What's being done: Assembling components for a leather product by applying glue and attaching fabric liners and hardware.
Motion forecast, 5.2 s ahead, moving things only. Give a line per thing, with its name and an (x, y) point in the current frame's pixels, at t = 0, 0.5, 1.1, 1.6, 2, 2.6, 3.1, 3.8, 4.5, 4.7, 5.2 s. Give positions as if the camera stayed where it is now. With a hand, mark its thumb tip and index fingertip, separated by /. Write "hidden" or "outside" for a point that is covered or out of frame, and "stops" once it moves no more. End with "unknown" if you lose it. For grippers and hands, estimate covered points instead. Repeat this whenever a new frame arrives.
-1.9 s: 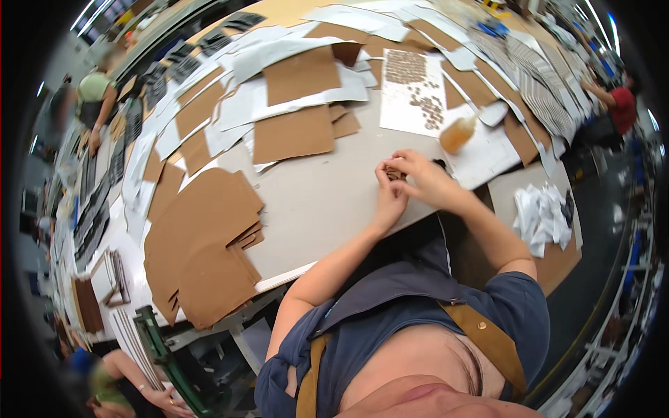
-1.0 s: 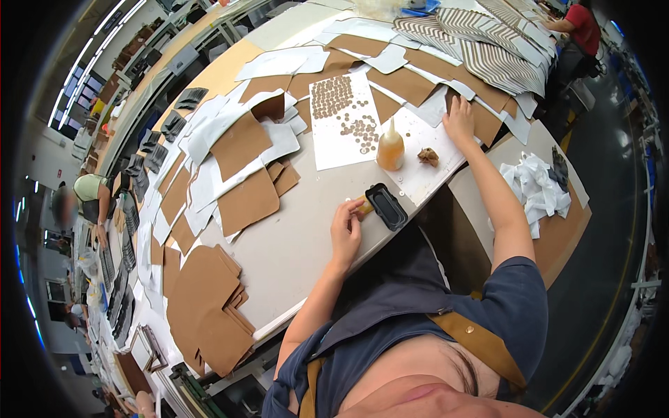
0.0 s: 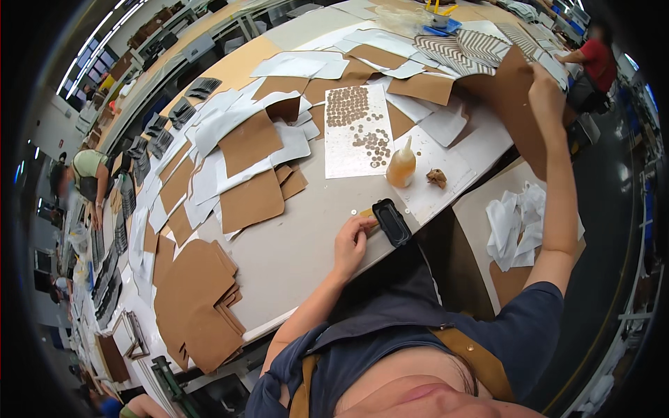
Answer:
brown leather panel with white lining: (512, 96) (401, 44) (267, 138) stops
brown leather panel with white lining: (466, 107) (466, 107) (466, 107) (466, 107) (489, 107) (498, 104) (504, 91) (250, 55) (255, 131) stops
right hand: (537, 72)/(532, 61) outside (277, 238)/(266, 227) (474, 119)/(476, 110) (494, 121)/(494, 118) (509, 108)/(508, 107) (521, 86)/(522, 84) (262, 51)/(261, 45) (421, 92)/(418, 80) (474, 123)/(474, 112) (453, 115)/(441, 103)

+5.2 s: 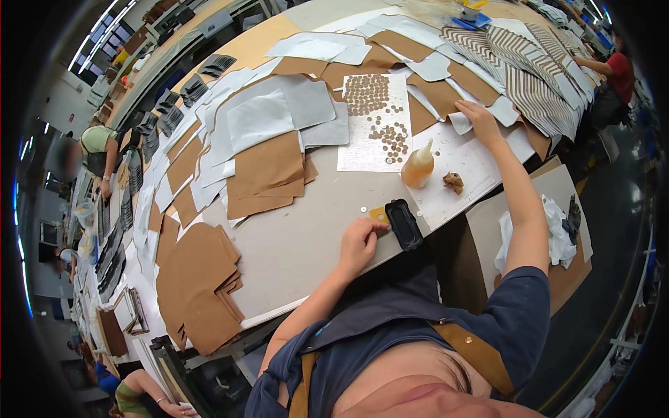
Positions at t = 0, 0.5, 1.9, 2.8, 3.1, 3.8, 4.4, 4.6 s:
brown leather panel with white lining: (442, 100) (445, 108) (446, 31) (258, 124) stops
brown leather panel with white lining: hidden hidden hidden (392, 100) (392, 100) (419, 83) (347, 26) (264, 80)
left hand: (373, 232)/(384, 227) (375, 232)/(386, 226) (380, 230)/(388, 226) (388, 238)/(395, 234) (389, 236)/(396, 232) (379, 235)/(387, 232) (381, 234)/(389, 230) (387, 233)/(394, 229)
right hand: (473, 115)/(461, 101) (481, 104)/(471, 88) outside (311, 82)/(305, 67) (440, 103)/(443, 87) (422, 82)/(422, 70) (366, 16)/outside (313, 91)/(272, 74)

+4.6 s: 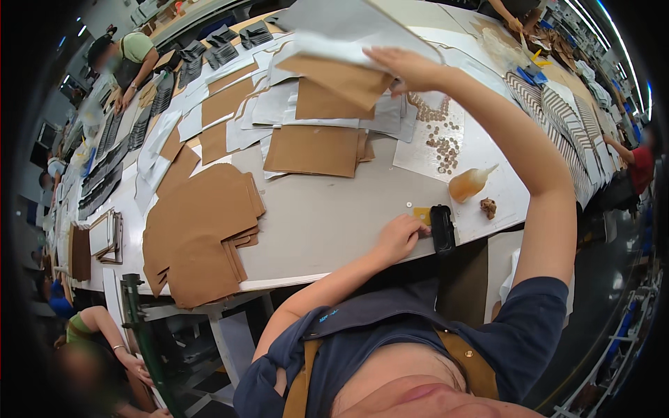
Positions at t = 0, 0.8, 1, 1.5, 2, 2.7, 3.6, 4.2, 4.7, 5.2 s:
brown leather panel with white lining: (347, 50) (324, 101) (324, 101) (324, 101) (324, 101) hidden hidden hidden hidden hidden
brown leather panel with white lining: hidden (468, 93) (473, 87) (445, 70) (304, 31) (326, 136) stops
brown leather panel with white lining: hidden (548, 178) (548, 178) (548, 178) (548, 178) (548, 178) (558, 181) (554, 142) (333, 55) (315, 87)
left hand: (417, 233)/(426, 232) (411, 236)/(420, 233) (410, 235)/(421, 232) (409, 227)/(418, 226) (415, 226)/(424, 224) (411, 229)/(420, 228) (403, 230)/(415, 228) (407, 229)/(417, 228) stops
right hand: (399, 79)/(370, 48) (483, 109)/(481, 107) (490, 95)/(490, 94) outside outside (510, 82)/(506, 69) (557, 165)/(555, 168) (579, 91)/(578, 90) (338, 67)/(330, 55) (523, 118)/(527, 120)

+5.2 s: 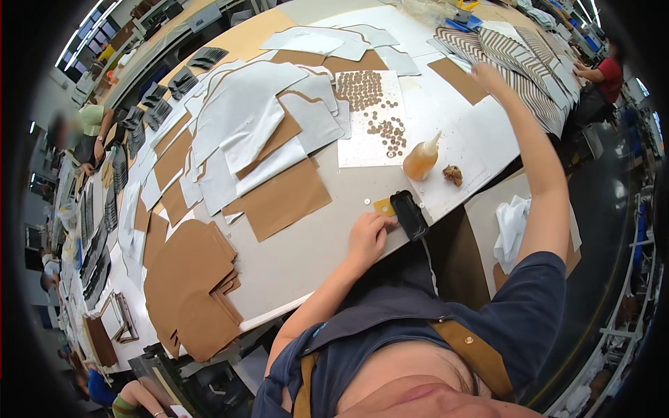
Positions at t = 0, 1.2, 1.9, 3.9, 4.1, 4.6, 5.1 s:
brown leather panel with white lining: (460, 77) (428, 65) (272, 196) (294, 211) stops
left hand: (381, 228)/(390, 224) (338, 211)/(336, 191) (276, 240)/(282, 229) (276, 206)/(260, 191) (277, 198)/(265, 190) (274, 209)/(268, 201) (312, 244)/(308, 228)
right hand: (464, 71)/(469, 71) outside (384, 234)/(389, 210) (339, 277)/(330, 238) (339, 274)/(331, 236) (346, 259)/(339, 234) (391, 212)/(382, 194)

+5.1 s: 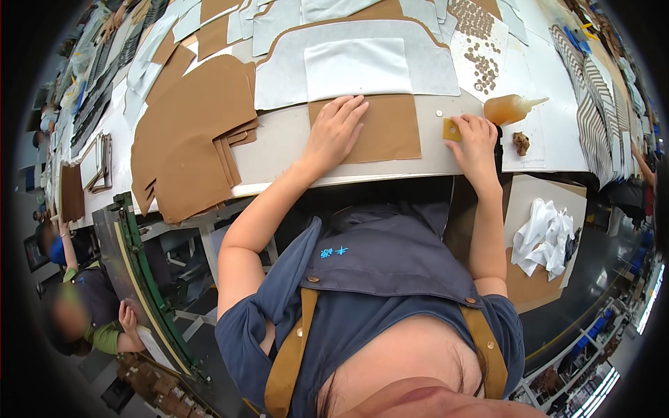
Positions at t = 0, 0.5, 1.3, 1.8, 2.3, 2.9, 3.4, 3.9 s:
yellow square template with hole: (452, 130) (402, 120) (363, 106) stops
left hand: (360, 124)/(367, 106) (358, 121)/(356, 111) (353, 114)/(352, 99) (353, 117)/(356, 98) (353, 118)/(356, 98) (359, 131)/(362, 108) stops
right hand: (453, 138)/(456, 116) (406, 117)/(410, 107) (372, 118)/(373, 97) (372, 115)/(372, 95) (372, 115)/(371, 96) (375, 114)/(374, 98) (441, 114)/(444, 112) (442, 114)/(445, 111)

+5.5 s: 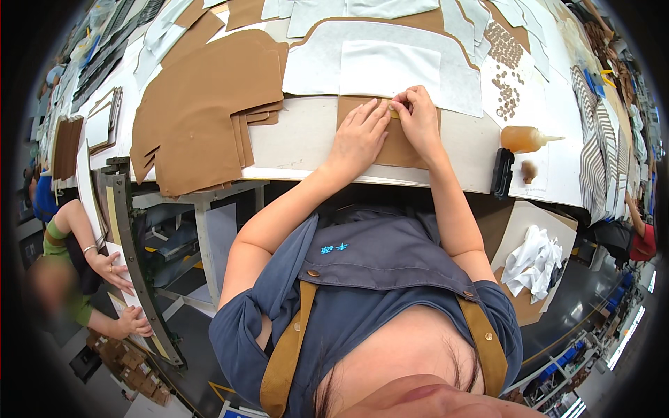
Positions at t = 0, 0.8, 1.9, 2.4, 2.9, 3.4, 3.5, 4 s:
yellow square template with hole: (393, 111) (392, 106) (384, 105) (427, 96) (454, 127) stops
amber glue squeeze bottle: (524, 139) (524, 139) (524, 139) (524, 139) (524, 139) (527, 135) (527, 130) (521, 125)
left hand: (384, 132)/(390, 111) (383, 133)/(389, 113) (379, 132)/(377, 114) (381, 133)/(384, 104) (383, 127)/(392, 105) (382, 127)/(391, 106) (383, 127)/(392, 106) (346, 83)/(339, 64)
right hand: (396, 103)/(399, 102) (405, 121)/(397, 107) (392, 118)/(395, 110) (445, 97)/(434, 100) (508, 148)/(501, 134) (532, 142)/(502, 122) (530, 137)/(503, 119) (530, 134)/(529, 116)

